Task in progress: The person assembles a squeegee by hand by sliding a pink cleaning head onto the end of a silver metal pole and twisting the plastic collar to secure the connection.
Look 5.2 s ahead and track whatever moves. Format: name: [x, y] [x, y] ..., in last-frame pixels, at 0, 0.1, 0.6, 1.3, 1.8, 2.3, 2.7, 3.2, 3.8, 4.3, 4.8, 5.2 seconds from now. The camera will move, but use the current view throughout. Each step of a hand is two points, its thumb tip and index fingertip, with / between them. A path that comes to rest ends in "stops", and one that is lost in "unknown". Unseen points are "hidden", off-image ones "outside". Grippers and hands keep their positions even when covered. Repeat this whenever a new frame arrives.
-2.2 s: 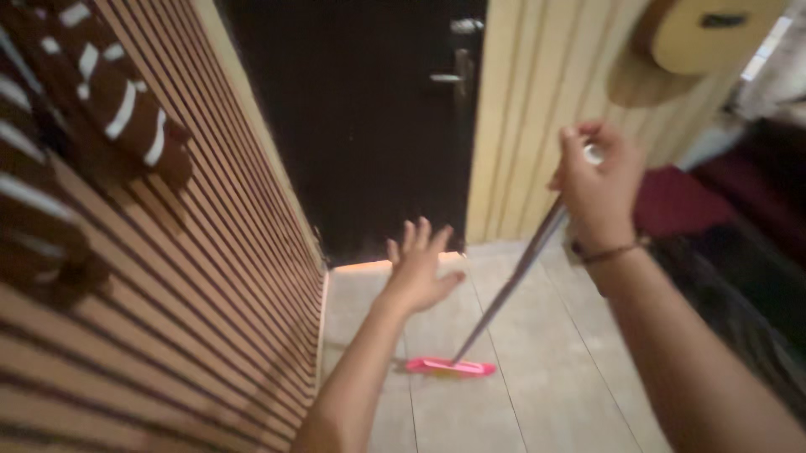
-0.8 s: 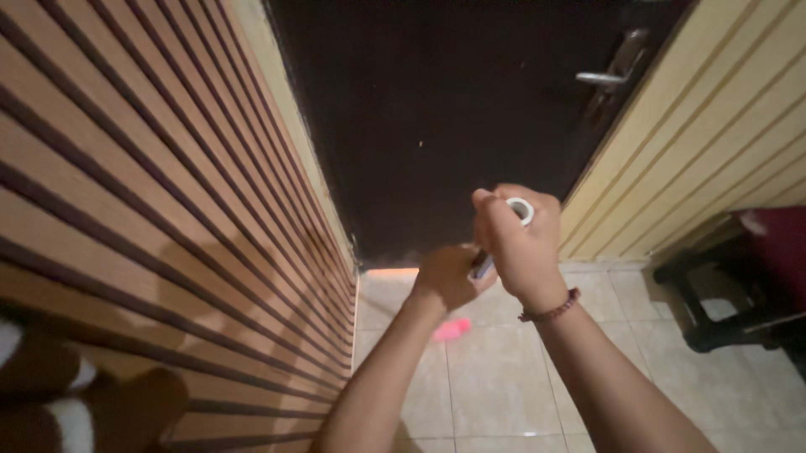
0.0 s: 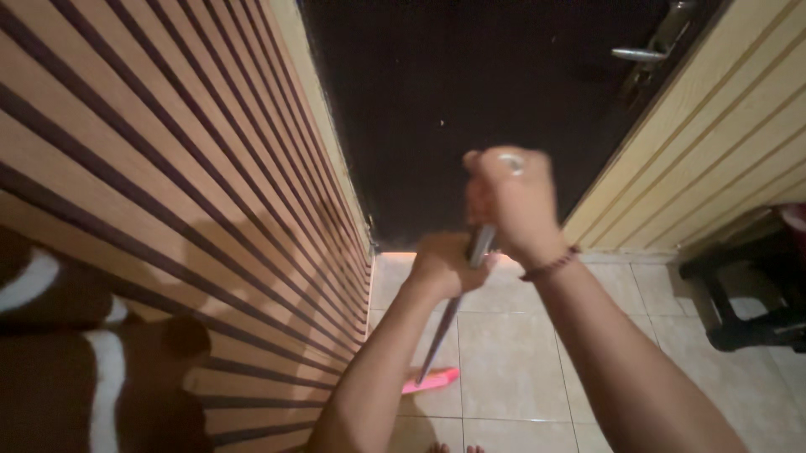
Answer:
silver pole squeegee with pink head: [455, 302] [453, 297] [445, 251] [561, 254] [720, 282] [742, 277] outside [777, 275] [660, 281] [637, 340] [475, 329] [504, 428]
left hand: [498, 254]/[478, 258] [501, 250]/[486, 255] [472, 251]/[463, 252] [587, 260]/[596, 251] [724, 287]/[694, 291] [742, 289]/[719, 283] outside/[796, 283] [766, 281]/[749, 275] [683, 282]/[694, 277] [664, 308]/[641, 289] [498, 331]/[504, 318] [541, 380]/[536, 377]
right hand: [464, 157]/[480, 189] [489, 150]/[495, 187] [454, 205]/[452, 224] [587, 238]/[581, 252] [794, 216]/[787, 255] outside/[801, 240] outside outside [693, 281]/[680, 283] [700, 215]/[711, 260] [486, 330]/[478, 329] [512, 352]/[525, 407]

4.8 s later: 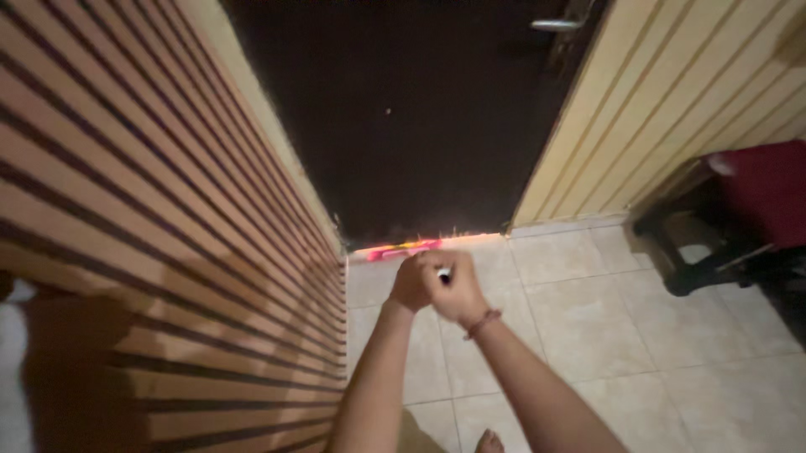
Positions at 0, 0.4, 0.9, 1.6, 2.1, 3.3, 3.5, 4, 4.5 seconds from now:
silver pole squeegee with pink head: [422, 264] [438, 322] [409, 320] [543, 271] [603, 223] [764, 189] [679, 189] outside outside
left hand: [448, 269]/[452, 256] [475, 287]/[473, 288] [434, 312]/[441, 301] [559, 261]/[556, 252] [618, 231]/[600, 242] [757, 209]/[733, 212] [691, 215]/[701, 208] outside outside
right hand: [424, 253]/[419, 256] [420, 233]/[436, 277] [410, 331]/[405, 329] [563, 239]/[561, 256] [613, 149]/[615, 184] outside [718, 185]/[708, 183] outside outside

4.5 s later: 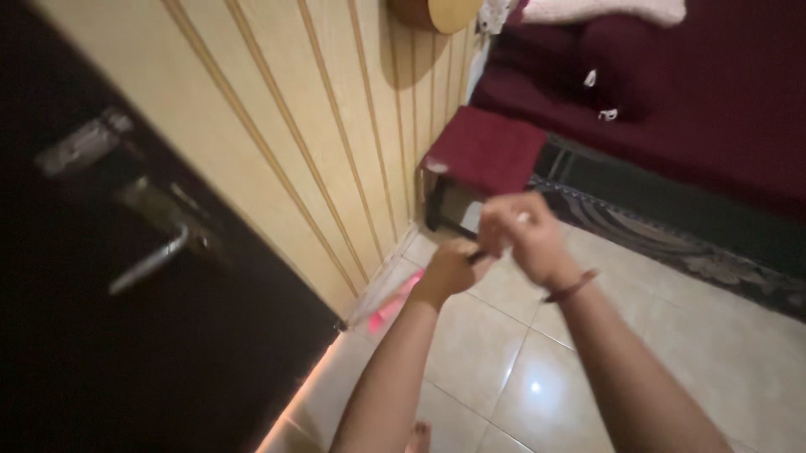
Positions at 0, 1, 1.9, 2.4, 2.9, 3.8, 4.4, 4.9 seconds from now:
silver pole squeegee with pink head: [474, 259] [494, 234] [501, 331] [437, 328] [382, 434] outside outside outside
left hand: [492, 258]/[485, 259] [528, 240]/[520, 251] [547, 313]/[544, 311] [470, 324]/[470, 318] [435, 401]/[438, 374] outside outside outside
right hand: [495, 211]/[486, 228] [498, 162]/[493, 202] [473, 217]/[482, 260] [456, 304]/[452, 324] [317, 422]/outside outside outside outside

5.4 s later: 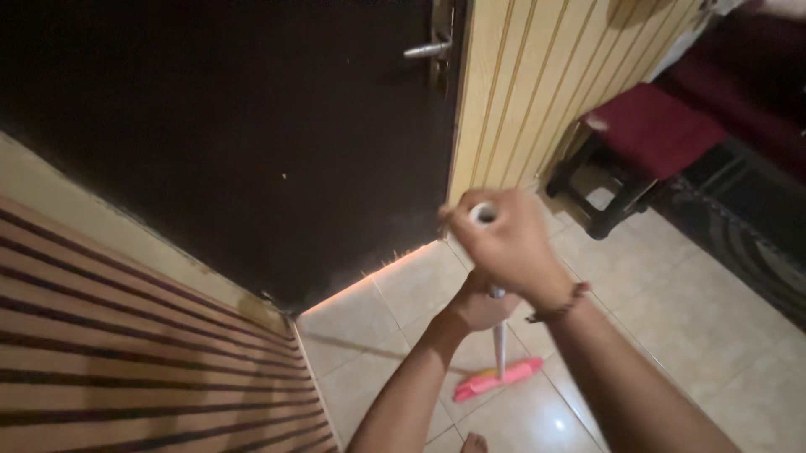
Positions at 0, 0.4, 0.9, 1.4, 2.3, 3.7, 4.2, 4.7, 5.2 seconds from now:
silver pole squeegee with pink head: [499, 308] [437, 265] [548, 360] [427, 361] outside [459, 430] [567, 319] [694, 188] [668, 164]
left hand: [526, 284]/[529, 259] [475, 277]/[478, 259] [581, 331]/[572, 316] [457, 344]/[459, 336] [390, 426]/[375, 410] [481, 385]/[467, 389] [573, 305]/[568, 302] [701, 203]/[682, 204] [667, 211]/[661, 215]
right hand: [439, 210]/[459, 229] [454, 252]/[461, 272] [513, 247]/[529, 268] [457, 366]/[464, 374] outside outside [587, 301]/[604, 321] outside [763, 66]/[733, 112]

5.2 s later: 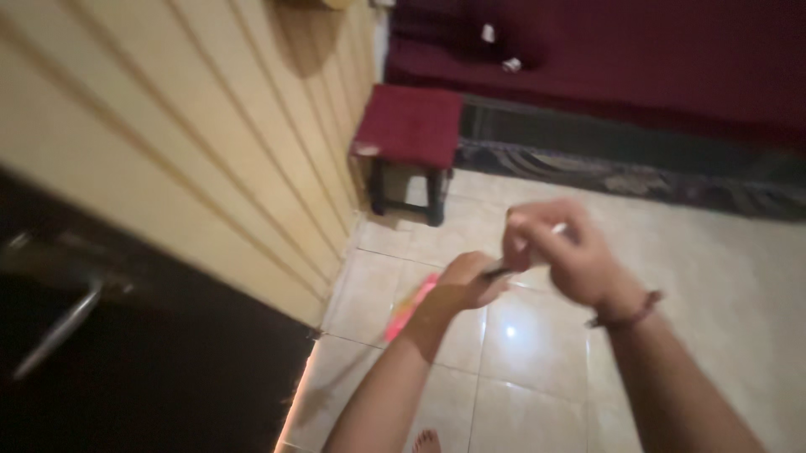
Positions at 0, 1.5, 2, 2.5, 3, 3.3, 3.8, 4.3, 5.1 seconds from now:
silver pole squeegee with pink head: [489, 273] [686, 172] [712, 264] outside outside outside outside outside outside
left hand: [507, 282]/[502, 279] [708, 208]/[706, 210] [681, 294]/[675, 296] outside outside outside outside outside outside
right hand: [518, 215]/[521, 257] [760, 91]/[745, 109] outside outside outside outside outside unknown

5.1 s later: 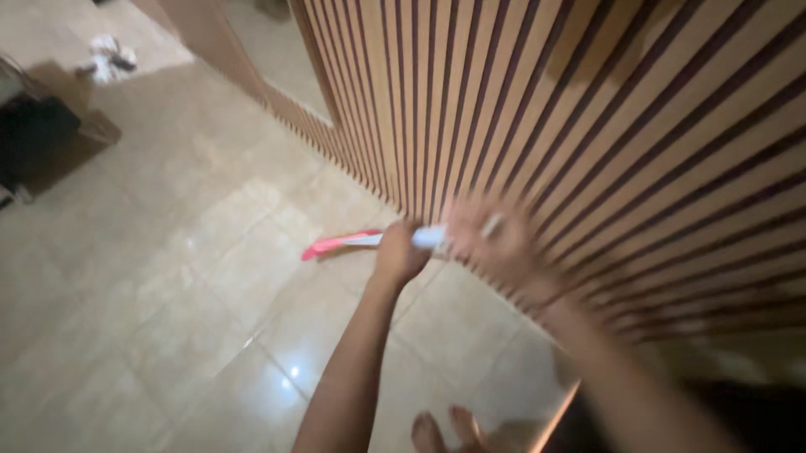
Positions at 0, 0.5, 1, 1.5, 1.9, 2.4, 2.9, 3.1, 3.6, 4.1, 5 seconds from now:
silver pole squeegee with pink head: [422, 238] [579, 268] [433, 256] [394, 285] [284, 336] [231, 427] outside outside outside outside outside
left hand: [428, 243]/[424, 233] [608, 264]/[608, 247] [447, 252]/[437, 250] [417, 268]/[413, 279] [330, 304]/[322, 303] [268, 375]/[272, 388] [142, 452]/[147, 426] outside outside outside outside
right hand: [451, 224]/[456, 233] [566, 163]/[585, 199] [482, 253]/[477, 258] [350, 220]/[378, 254] [244, 399]/[266, 399] [93, 397]/[155, 416] outside unknown

